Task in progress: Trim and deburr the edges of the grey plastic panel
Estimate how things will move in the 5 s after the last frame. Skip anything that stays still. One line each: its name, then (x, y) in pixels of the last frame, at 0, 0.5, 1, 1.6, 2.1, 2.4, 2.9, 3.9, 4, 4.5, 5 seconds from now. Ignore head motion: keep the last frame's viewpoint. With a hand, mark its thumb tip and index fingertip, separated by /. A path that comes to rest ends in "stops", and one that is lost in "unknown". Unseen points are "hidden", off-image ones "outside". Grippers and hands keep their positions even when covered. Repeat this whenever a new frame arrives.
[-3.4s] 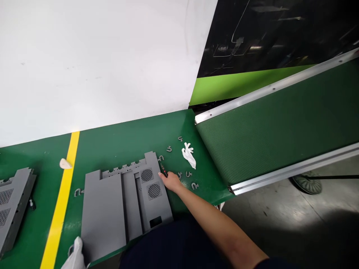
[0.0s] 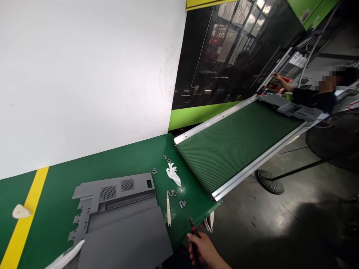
grey plastic panel: hidden (75, 227) (81, 240) (89, 254) (88, 252) (90, 251) stops
black and red cutting pliers: (194, 233) (181, 223) (169, 227) (155, 223) (154, 223) (154, 222) (153, 220) stops
right hand: (186, 232)/(189, 240) (174, 225)/(177, 229) (164, 234)/(167, 237) (152, 226)/(159, 229) (149, 225)/(156, 229) (149, 223)/(156, 228) (148, 219)/(157, 227) (149, 219)/(157, 229) (149, 219)/(157, 228) (147, 220)/(155, 227) (147, 222)/(158, 228)

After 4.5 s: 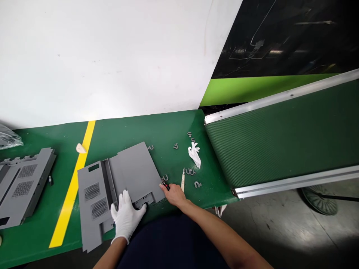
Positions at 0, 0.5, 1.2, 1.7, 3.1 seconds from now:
black and red cutting pliers: (166, 185) (167, 185) (173, 170) (157, 163) (157, 161)
left hand: (141, 203)/(127, 190) (141, 203)/(127, 190) (137, 213)/(125, 197) stops
right hand: (161, 184)/(167, 191) (160, 186)/(169, 193) (169, 176)/(169, 176) (152, 165)/(158, 170) (152, 161)/(158, 170)

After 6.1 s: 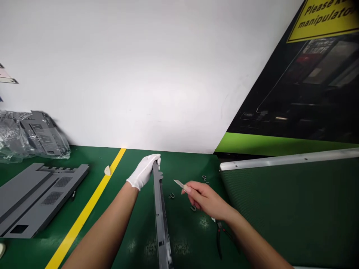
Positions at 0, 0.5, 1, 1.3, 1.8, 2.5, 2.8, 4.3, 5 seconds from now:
grey plastic panel: (162, 220) (160, 217) (160, 216) (160, 218) (161, 216) (161, 215) (160, 217) (163, 229) (163, 230)
cream-handled deburring knife: (184, 187) (164, 165) (163, 166) (163, 169) (166, 166) (163, 165) (163, 165) (219, 218) (248, 244)
left hand: (160, 155)/(158, 166) (161, 153)/(157, 163) (161, 153)/(158, 163) (162, 153)/(158, 163) (162, 153)/(158, 162) (162, 153)/(159, 163) (162, 154)/(158, 162) (168, 180)/(173, 180) unknown
right hand: (186, 186)/(184, 194) (165, 164)/(175, 172) (166, 166)/(177, 173) (167, 167)/(178, 174) (169, 165)/(180, 173) (167, 164)/(178, 171) (167, 165)/(178, 171) (216, 202)/(214, 218) (245, 223)/(238, 237)

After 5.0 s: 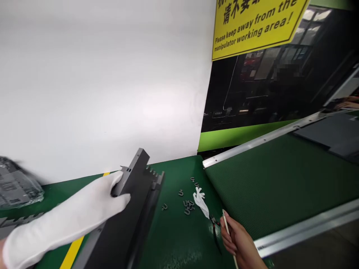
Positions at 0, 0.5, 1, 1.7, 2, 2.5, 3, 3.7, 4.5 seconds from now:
grey plastic panel: (146, 240) (148, 241) (144, 243) (142, 234) (148, 237) (149, 234) (151, 230) stops
cream-handled deburring knife: (227, 228) (178, 203) (154, 182) (156, 180) (148, 187) (152, 186) (154, 186) (155, 185) (156, 190)
right hand: (222, 210)/(221, 225) (170, 187)/(173, 204) (152, 181)/(163, 190) (155, 179)/(166, 189) (149, 185)/(164, 190) (153, 184)/(167, 189) (155, 184)/(169, 189) (157, 185)/(171, 189) (159, 188)/(172, 193)

